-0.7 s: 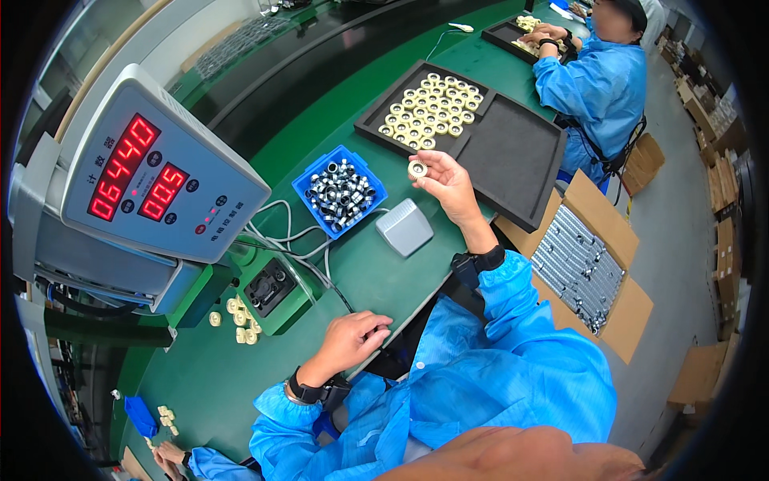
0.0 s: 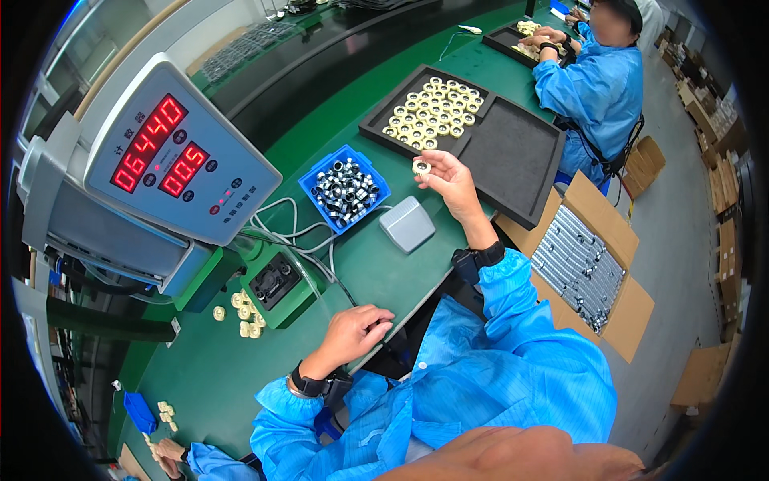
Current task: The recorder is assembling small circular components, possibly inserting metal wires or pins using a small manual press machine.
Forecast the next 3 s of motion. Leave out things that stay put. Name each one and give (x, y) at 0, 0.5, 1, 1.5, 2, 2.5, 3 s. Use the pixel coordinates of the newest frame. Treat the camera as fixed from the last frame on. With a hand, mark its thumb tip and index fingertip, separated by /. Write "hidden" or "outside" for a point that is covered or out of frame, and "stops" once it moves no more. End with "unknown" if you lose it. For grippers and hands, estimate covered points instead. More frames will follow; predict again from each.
left hand: (389, 326)/(390, 318) (387, 325)/(385, 322) (388, 325)/(385, 323) (388, 325)/(386, 322) (389, 326)/(388, 321) (398, 315)/(396, 314) (403, 309)/(404, 303)
right hand: (424, 175)/(423, 154) (426, 175)/(423, 152) (426, 174)/(424, 153) (425, 175)/(424, 153) (427, 174)/(426, 155) (453, 152)/(449, 136) (454, 144)/(448, 129)

